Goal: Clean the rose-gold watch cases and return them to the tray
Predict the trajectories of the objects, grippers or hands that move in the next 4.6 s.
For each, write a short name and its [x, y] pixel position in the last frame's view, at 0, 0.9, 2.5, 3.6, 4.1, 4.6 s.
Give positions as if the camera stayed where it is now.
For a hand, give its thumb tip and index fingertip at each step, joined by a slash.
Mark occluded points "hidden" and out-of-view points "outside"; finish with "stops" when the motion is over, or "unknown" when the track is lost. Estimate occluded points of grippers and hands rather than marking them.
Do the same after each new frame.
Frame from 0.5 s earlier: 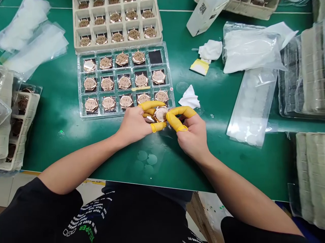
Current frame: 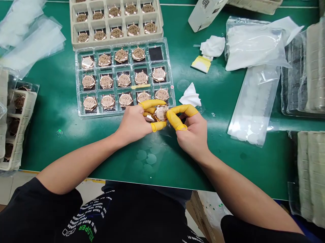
rose-gold watch case: [161, 113] [161, 113] [161, 113] [161, 112] [161, 112] [157, 47]
small yellow and white pad: [201, 64] [201, 64] [182, 113] [199, 98] [194, 99] [188, 100]
right hand: [166, 114]/[167, 114] [168, 113]/[170, 113] [179, 112]/[178, 109] [193, 99]/[196, 95] [163, 107]/[162, 96] [157, 43]/[160, 40]

